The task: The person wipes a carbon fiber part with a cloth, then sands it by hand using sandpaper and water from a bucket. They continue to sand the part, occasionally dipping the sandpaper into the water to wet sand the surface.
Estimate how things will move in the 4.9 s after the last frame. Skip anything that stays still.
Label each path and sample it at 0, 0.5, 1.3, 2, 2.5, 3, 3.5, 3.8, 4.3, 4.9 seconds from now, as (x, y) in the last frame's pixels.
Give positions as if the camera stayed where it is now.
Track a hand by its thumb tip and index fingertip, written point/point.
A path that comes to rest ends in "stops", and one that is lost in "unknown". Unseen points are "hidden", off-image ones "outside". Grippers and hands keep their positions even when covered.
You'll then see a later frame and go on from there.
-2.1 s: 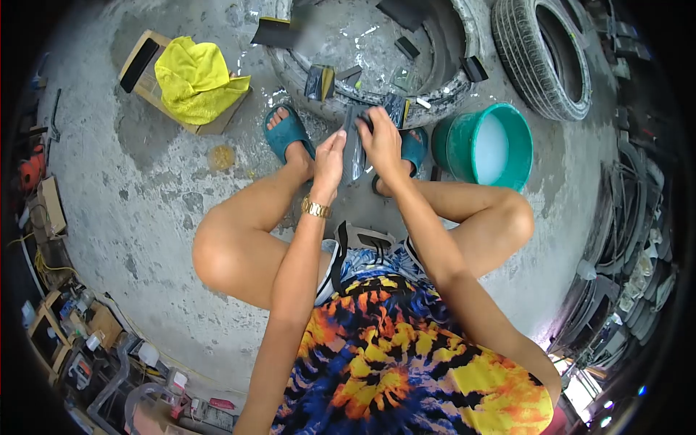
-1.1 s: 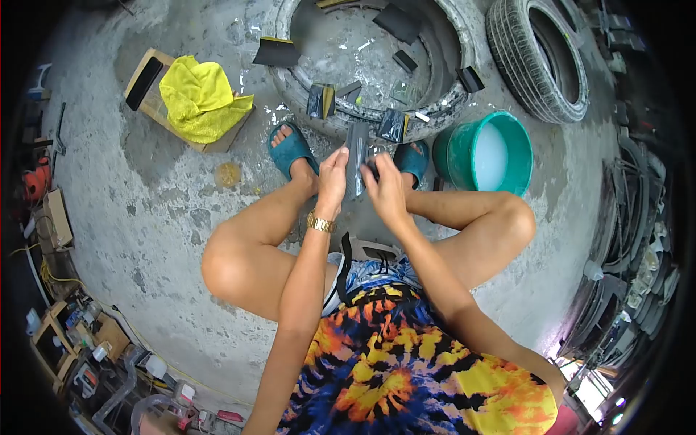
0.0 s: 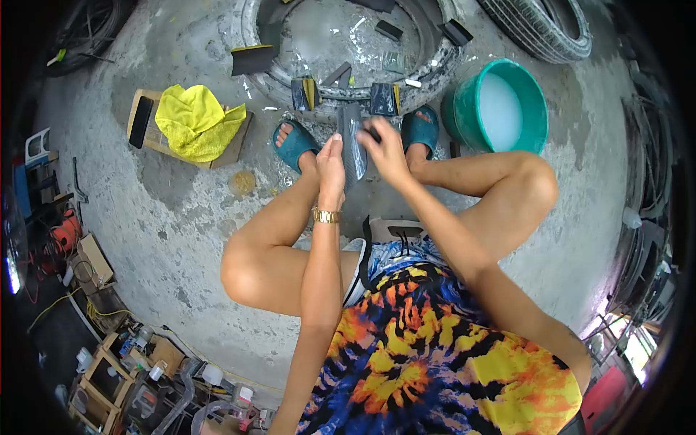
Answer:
black sandpaper-wrapped block: (372, 133) (375, 158) (399, 152) (418, 148) (368, 133) (373, 135) (375, 135) (371, 130) (366, 127) (369, 132)
left hand: (336, 135)/(346, 133) (339, 133)/(342, 131) (338, 132)/(362, 140) (344, 134)/(361, 135) (342, 136)/(354, 141) (348, 133)/(353, 134) (352, 133)/(353, 133) (342, 132)/(353, 133) (340, 131)/(353, 131) (342, 134)/(355, 137)
right hand: (359, 134)/(367, 129) (363, 156)/(368, 151) (480, 128)/(474, 124) (405, 150)/(413, 144) (357, 141)/(366, 136) (358, 135)/(366, 129) stops

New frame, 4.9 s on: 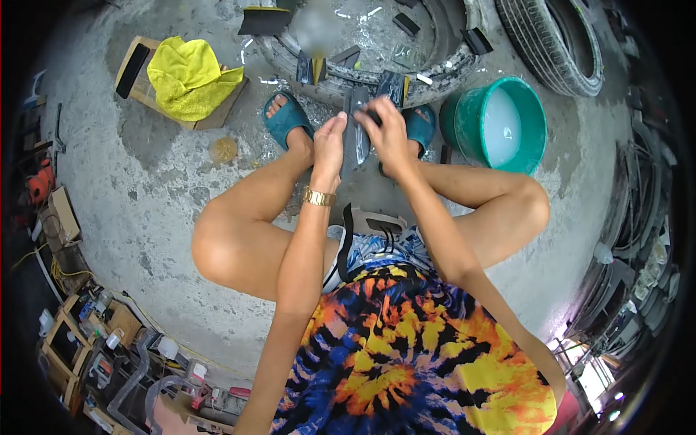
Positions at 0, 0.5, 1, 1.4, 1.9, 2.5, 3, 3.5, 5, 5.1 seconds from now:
black sandpaper-wrapped block: (372, 117) (377, 141) (379, 141) (377, 135) (377, 146) (375, 147) (385, 114) (367, 121) (374, 141) (372, 155)
right hand: (358, 118)/(369, 114) (361, 131)/(370, 127) (363, 137)/(373, 135) (361, 132)/(370, 129) (361, 139)/(371, 137) (361, 142)/(369, 139) (371, 116)/(380, 115) (353, 128)/(366, 122) (365, 144)/(372, 136) (364, 159)/(371, 152)

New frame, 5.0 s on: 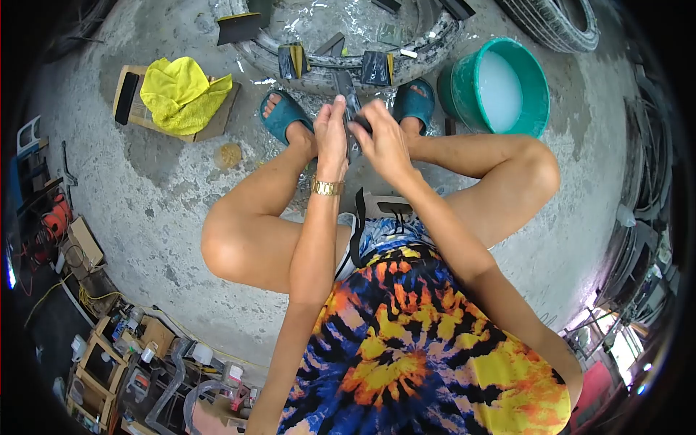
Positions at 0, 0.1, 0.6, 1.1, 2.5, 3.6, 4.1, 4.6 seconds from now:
long dark carbon fiber part: (350, 111) (351, 112) (352, 113) (363, 109) (364, 109) (362, 110) (359, 112) (354, 110)
black sandpaper-wrapped block: (363, 123) (363, 137) (364, 117) (387, 130) (392, 131) (393, 142) (389, 148) (386, 145)
left hand: (339, 97)/(346, 110) (337, 97)/(342, 113) (337, 97)/(351, 103) (347, 96)/(361, 104) (343, 94)/(368, 103) (340, 92)/(366, 95) (347, 94)/(367, 100) (345, 100)/(363, 106)
right hand: (354, 127)/(360, 119) (355, 143)/(361, 135) (358, 121)/(365, 111) (378, 131)/(384, 118) (387, 132)/(392, 121) (387, 136)/(391, 120) (382, 150)/(386, 138) (379, 145)/(384, 135)

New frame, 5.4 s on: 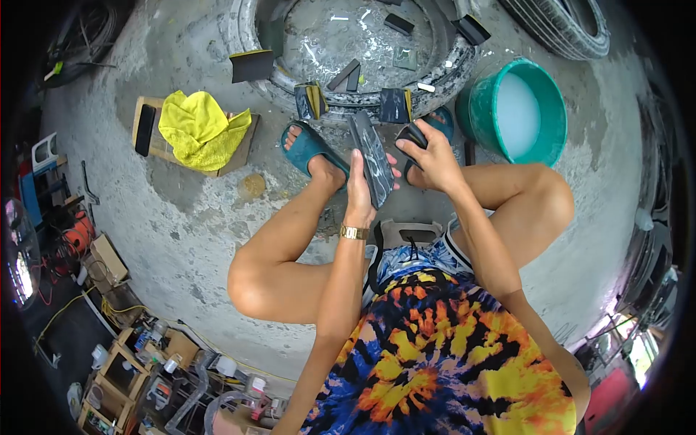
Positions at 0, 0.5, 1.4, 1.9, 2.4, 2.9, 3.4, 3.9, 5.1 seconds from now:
black sandpaper-wrapped block: (411, 138) (406, 176) (379, 145) (380, 141) (398, 119) (382, 133) (373, 132) (374, 139) (380, 139)
left hand: (353, 149)/(387, 153) (353, 159)/(387, 160) (366, 157)/(379, 150) (364, 156)/(383, 147) (362, 154)/(386, 160) (355, 154)/(385, 160) (351, 152)/(379, 159) (355, 152)/(384, 158) (362, 156)/(390, 160)
right hand: (401, 144)/(405, 137) (395, 178)/(398, 167) (369, 137)/(371, 128) (370, 136)/(376, 130) (385, 114)/(395, 110) (375, 135)/(375, 120) (369, 133)/(359, 118) (378, 139)/(362, 126) (377, 138)/(368, 129)

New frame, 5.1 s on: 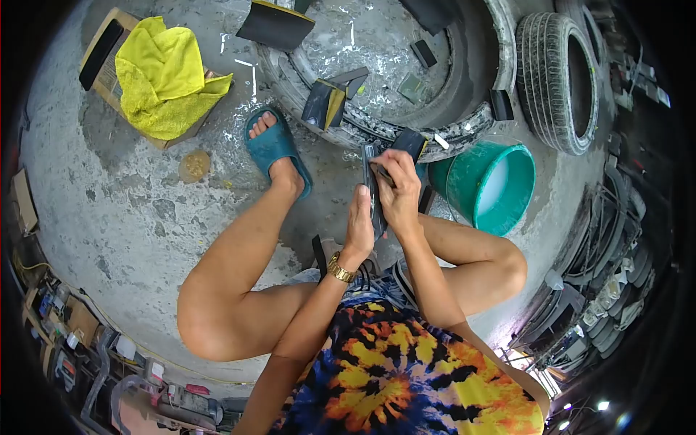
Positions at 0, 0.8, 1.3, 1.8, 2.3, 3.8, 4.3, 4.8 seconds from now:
long dark carbon fiber part: (374, 191) (374, 192) (375, 193) (374, 192) (375, 195) (370, 201) (368, 193) (358, 190)
black sandpaper-wrapped block: (384, 174) (379, 165) (380, 167) (380, 170) (380, 171) (471, 135) (471, 141) (471, 141)
black and yellow sandpaper pad: (324, 104) (324, 104) (324, 104) (324, 104) (324, 104) (324, 104) (324, 104) (531, 192)
left hand: (360, 186)/(379, 194) (362, 189)/(379, 195) (362, 189)/(381, 199) (362, 188)/(377, 191) (365, 195)/(373, 189) (355, 188)/(379, 196) (356, 181)/(376, 188) (342, 178)/(365, 176)
right hand: (379, 171)/(376, 160) (378, 166)/(375, 152) (379, 168)/(376, 152) (377, 170)/(375, 153) (380, 175)/(376, 159) (470, 133)/(480, 121) (365, 98)/(378, 75) (537, 186)/(540, 182)

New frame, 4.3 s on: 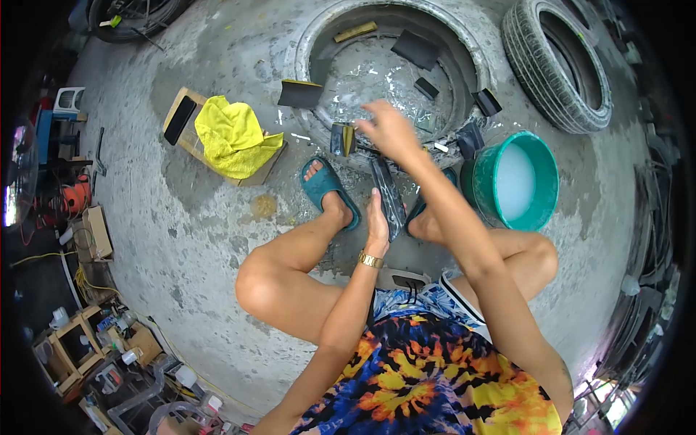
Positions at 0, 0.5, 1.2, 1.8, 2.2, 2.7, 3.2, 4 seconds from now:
long dark carbon fiber part: (388, 198) (381, 198) (379, 192) (376, 200) (377, 199) (379, 200) (372, 196) (380, 193)
black and yellow sandpaper pad: (343, 138) (532, 161) (512, 180) hidden hidden hidden (403, 163) (382, 174)
left hand: (374, 188)/(395, 194) (364, 188)/(386, 188) (367, 178)/(384, 181) (359, 185)/(382, 185) (363, 187)/(388, 192) (365, 188)/(389, 190) (352, 184)/(383, 197) (362, 185)/(393, 192)
right hand: (358, 123)/(366, 107) (535, 152)/(539, 149) (517, 177)/(511, 170) (387, 205)/(370, 178) (387, 215)/(379, 190) (379, 196)/(359, 160) (411, 162)/(407, 155) (376, 166)/(380, 162)

